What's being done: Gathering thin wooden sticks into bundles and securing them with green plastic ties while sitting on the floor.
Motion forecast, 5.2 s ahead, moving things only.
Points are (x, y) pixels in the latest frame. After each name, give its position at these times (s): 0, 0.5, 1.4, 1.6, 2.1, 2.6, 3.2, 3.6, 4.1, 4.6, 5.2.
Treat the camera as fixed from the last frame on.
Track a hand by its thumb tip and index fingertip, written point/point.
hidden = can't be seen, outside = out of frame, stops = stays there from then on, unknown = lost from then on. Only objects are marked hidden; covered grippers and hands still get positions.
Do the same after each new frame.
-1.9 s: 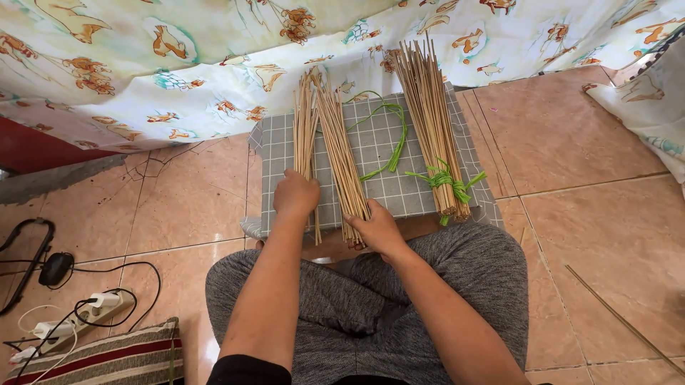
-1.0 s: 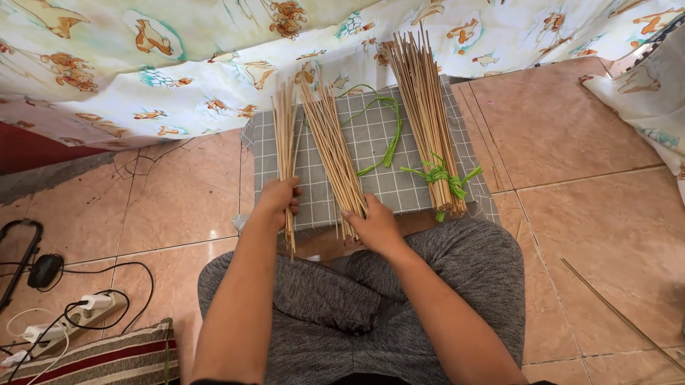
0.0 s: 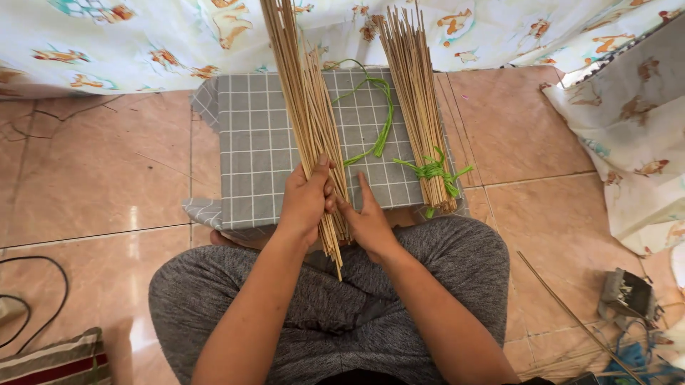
bundle of thin wooden sticks: (302, 123) (281, 134) (288, 129) (289, 130) (311, 130) (340, 148) (401, 99) (411, 92) (417, 87) (405, 83) (408, 87)
left hand: (321, 156)/(331, 169) (303, 160)/(312, 174) (312, 165)/(319, 169) (321, 157)/(328, 165) (345, 177)/(334, 175) (361, 207)/(327, 173) (373, 176)/(369, 162) (370, 164)/(361, 154) (381, 163)/(366, 151) (374, 160)/(366, 162) (370, 163)/(361, 171)
right hand: (337, 195)/(360, 174) (330, 197)/(370, 167) (350, 212)/(350, 190) (348, 213)/(348, 191) (341, 222)/(348, 195) (361, 158)/(360, 139) (332, 135)/(343, 140) (337, 133)/(348, 139) (339, 125)/(345, 125) (341, 120)/(347, 112) (333, 125)/(342, 130)

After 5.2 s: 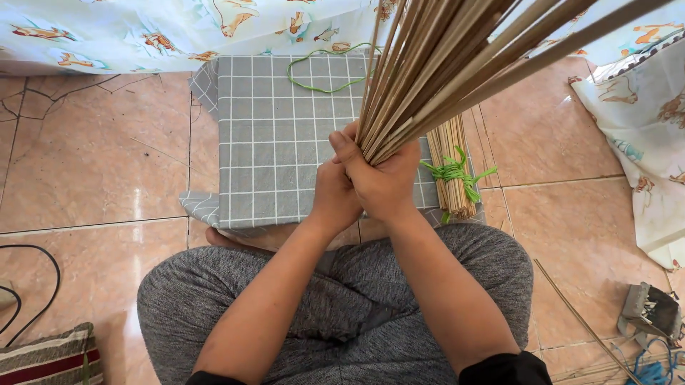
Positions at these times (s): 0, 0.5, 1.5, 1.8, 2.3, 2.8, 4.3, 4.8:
bundle of thin wooden sticks: (423, 91) (433, 97) (426, 96) (425, 93) (281, 104) (229, 105) (208, 93) (256, 93)
green plastic tie: (337, 89) (337, 89) (337, 89) (337, 89) (337, 89) (337, 89) (341, 155) (347, 146)
left hand: (378, 170)/(368, 179) (379, 174)/(369, 182) (374, 175)/(359, 182) (373, 174)/(356, 187) (320, 128)/(324, 166) (299, 132)/(324, 163) (294, 123)/(292, 133) (326, 137)/(329, 151)
right hand: (340, 134)/(350, 139) (339, 134)/(347, 118) (340, 131)/(347, 131) (345, 137)/(363, 109) (374, 139)/(364, 127) (387, 182)/(355, 144) (370, 166)/(357, 161) (359, 159)/(359, 138)

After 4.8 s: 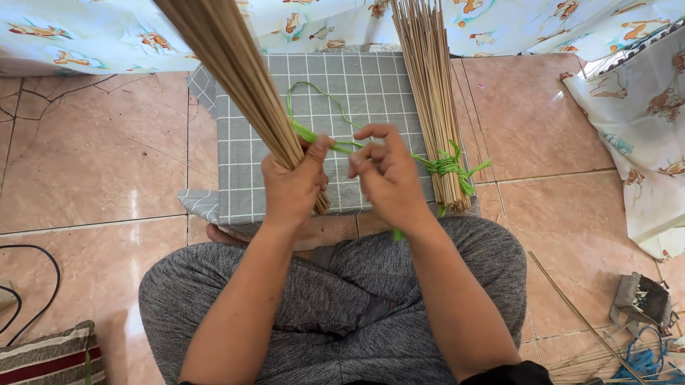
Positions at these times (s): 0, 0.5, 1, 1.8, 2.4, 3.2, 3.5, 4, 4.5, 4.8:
bundle of thin wooden sticks: (252, 91) (196, 101) (245, 96) (198, 86) (137, 193) (193, 216) (202, 215) (174, 192) (175, 240) (141, 210)
green plastic tie: (342, 144) (357, 125) (357, 125) (357, 125) (357, 125) (333, 134) (313, 147) (317, 156) (350, 197) (321, 172)
left hand: (322, 134)/(325, 149) (269, 125)/(292, 161) (331, 145)/(333, 170) (299, 145)/(216, 140) (318, 231)/(302, 204) (319, 191)/(309, 194) (328, 191)/(323, 180) (294, 161)/(290, 161) (331, 241)/(314, 245) (298, 173)/(289, 178)
right hand: (355, 156)/(355, 135) (319, 193)/(318, 171) (320, 208)/(314, 185) (328, 189)/(345, 186) (320, 211)/(332, 192) (360, 156)/(350, 138) (338, 169)/(336, 150) (332, 178)/(328, 168) (359, 173)/(352, 177) (342, 205)/(329, 204)

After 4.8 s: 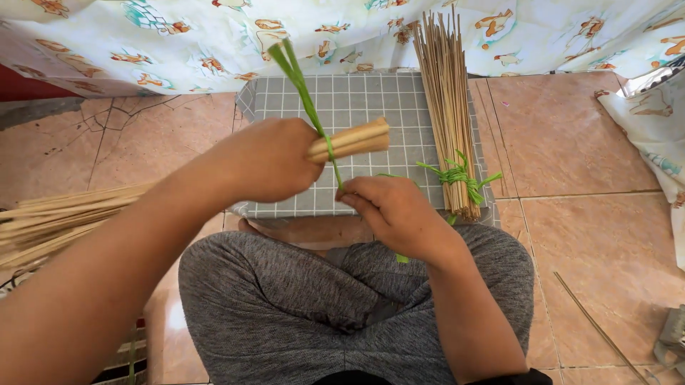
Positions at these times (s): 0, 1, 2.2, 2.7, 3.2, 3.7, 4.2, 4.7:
bundle of thin wooden sticks: (187, 187) (167, 170) (211, 200) (231, 189) (248, 182) (276, 189) (229, 189) (210, 224)
green plastic tie: (335, 171) (319, 209) (358, 110) (368, 216) (372, 221) (374, 220) (382, 216) (372, 254)
left hand: (311, 166)/(305, 173) (284, 153)/(273, 157) (346, 164)/(339, 140) (353, 155)/(333, 112) (362, 153)/(351, 124) (359, 154)/(352, 119) (340, 152)/(326, 154) (367, 239)/(343, 230)
right hand: (347, 196)/(338, 196) (352, 258)/(347, 249) (360, 223)/(389, 108) (384, 162)/(370, 165) (353, 161)/(345, 152) (371, 157)/(356, 158) (371, 186)/(358, 183) (365, 201)/(356, 209)

